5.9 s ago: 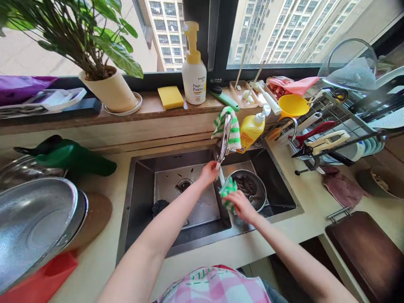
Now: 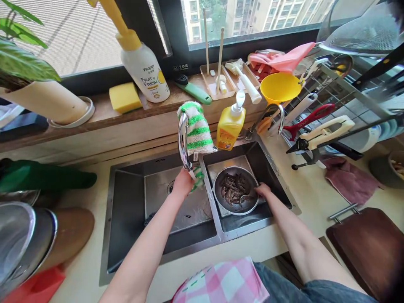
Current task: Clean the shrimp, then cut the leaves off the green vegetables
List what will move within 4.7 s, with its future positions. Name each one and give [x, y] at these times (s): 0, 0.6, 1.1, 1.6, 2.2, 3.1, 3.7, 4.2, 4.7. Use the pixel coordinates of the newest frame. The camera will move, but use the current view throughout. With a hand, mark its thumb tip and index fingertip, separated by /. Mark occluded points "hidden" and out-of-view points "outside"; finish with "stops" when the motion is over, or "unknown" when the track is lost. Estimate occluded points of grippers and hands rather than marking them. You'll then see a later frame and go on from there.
green and white striped cloth: [198, 177] [204, 177] [197, 184] [188, 195] stops
metal colander of shrimp: [236, 190] [222, 193] [205, 195] [175, 183] [177, 181] [175, 184] [172, 176] [169, 184] [166, 180]
left hand: [195, 177]/[195, 170] [219, 181]/[222, 170] [173, 205]/[172, 196] [166, 206]/[159, 200] [159, 202]/[152, 191] [154, 202]/[148, 190] [146, 182]/[147, 175] [161, 159]/[166, 163] [132, 206]/[123, 195]

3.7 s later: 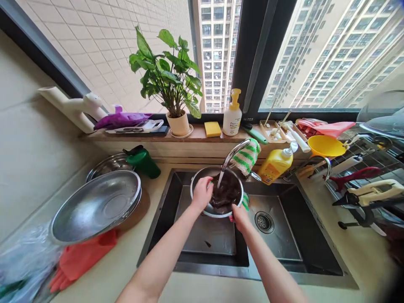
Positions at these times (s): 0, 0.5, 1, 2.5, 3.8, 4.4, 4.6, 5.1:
green and white striped towel: [246, 157] [246, 157] [246, 157] [246, 157] [272, 176] [385, 272] [349, 261] [349, 261]
metal colander of shrimp: [218, 192] [214, 198] [215, 193] [210, 189] [222, 193] [213, 194] [224, 193] [219, 205]
left hand: [210, 188]/[211, 183] [224, 175]/[225, 179] [194, 203]/[191, 192] [198, 203]/[199, 197] [209, 209]/[209, 207] [208, 209]/[208, 205] [214, 211]/[213, 205] [199, 208]/[201, 200]
right hand: [234, 209]/[234, 207] [236, 213]/[236, 211] [236, 207]/[236, 204] [230, 183]/[229, 180] [281, 179]/[278, 181] outside [339, 226]/[348, 217] [241, 213]/[238, 212]

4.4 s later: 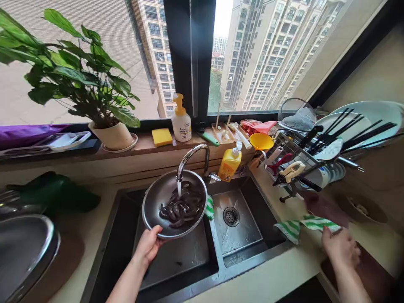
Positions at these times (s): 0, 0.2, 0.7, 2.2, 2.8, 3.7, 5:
green and white striped cloth: [210, 208] [210, 208] [210, 208] [210, 208] [210, 208] [210, 208] [204, 201]
green and white striped towel: [306, 226] [293, 220] stops
metal colander of shrimp: [175, 204] [187, 199] [184, 213] [181, 197] [180, 202] [174, 191] [171, 199]
left hand: [171, 222]/[170, 217] [178, 222]/[177, 215] [159, 225]/[161, 215] [140, 251]/[141, 248] [151, 238]/[153, 230] [175, 215]/[173, 209] [162, 225]/[162, 220]
right hand: [328, 223]/[339, 223] [279, 202]/[284, 192] [206, 215]/[204, 214] [198, 216]/[198, 208] [193, 213]/[193, 206] [174, 173]/[170, 174] [204, 204]/[204, 194]

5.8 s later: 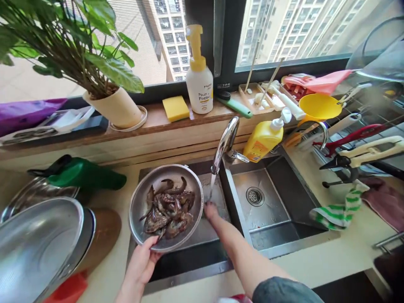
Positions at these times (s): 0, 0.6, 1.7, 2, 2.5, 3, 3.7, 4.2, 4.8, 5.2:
green and white striped cloth: [247, 182] [259, 180] [256, 233] [267, 179] [241, 195] [239, 184] stops
metal colander of shrimp: [167, 207] [200, 190] [209, 187] [205, 189] [203, 198] [208, 200] [217, 200] [221, 192] [211, 194] [199, 180]
left hand: [159, 238]/[159, 234] [190, 212]/[190, 210] [202, 214]/[201, 210] [199, 215]/[199, 212] [200, 223]/[198, 221] [199, 223]/[198, 221] [189, 197]/[189, 195] [224, 165]/[226, 166] [198, 216]/[192, 207] [206, 198]/[198, 193]
right hand: [198, 205]/[198, 209] [260, 174]/[257, 172] [255, 225]/[255, 222] [270, 181]/[271, 178] [246, 192]/[240, 188] [205, 175]/[204, 177] [241, 196]/[238, 188] [234, 203]/[231, 197] [234, 198]/[231, 192] unknown

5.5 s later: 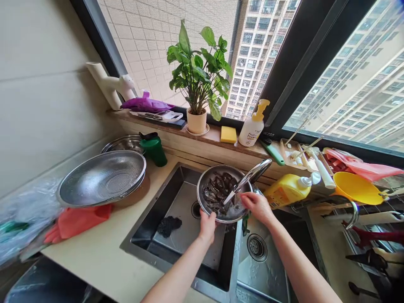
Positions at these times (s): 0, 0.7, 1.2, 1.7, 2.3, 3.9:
metal colander of shrimp: [223, 194] [206, 222] [199, 235] [200, 231] [190, 226] hidden
left hand: [216, 212]/[209, 204] [185, 241]/[185, 227] [175, 245]/[177, 232] [169, 237]/[173, 224] [166, 230]/[169, 221] [110, 153]/[99, 151]
right hand: [242, 198]/[239, 198] [242, 222]/[242, 213] [215, 253]/[217, 255] [208, 251]/[212, 253] [204, 251]/[206, 250] unknown

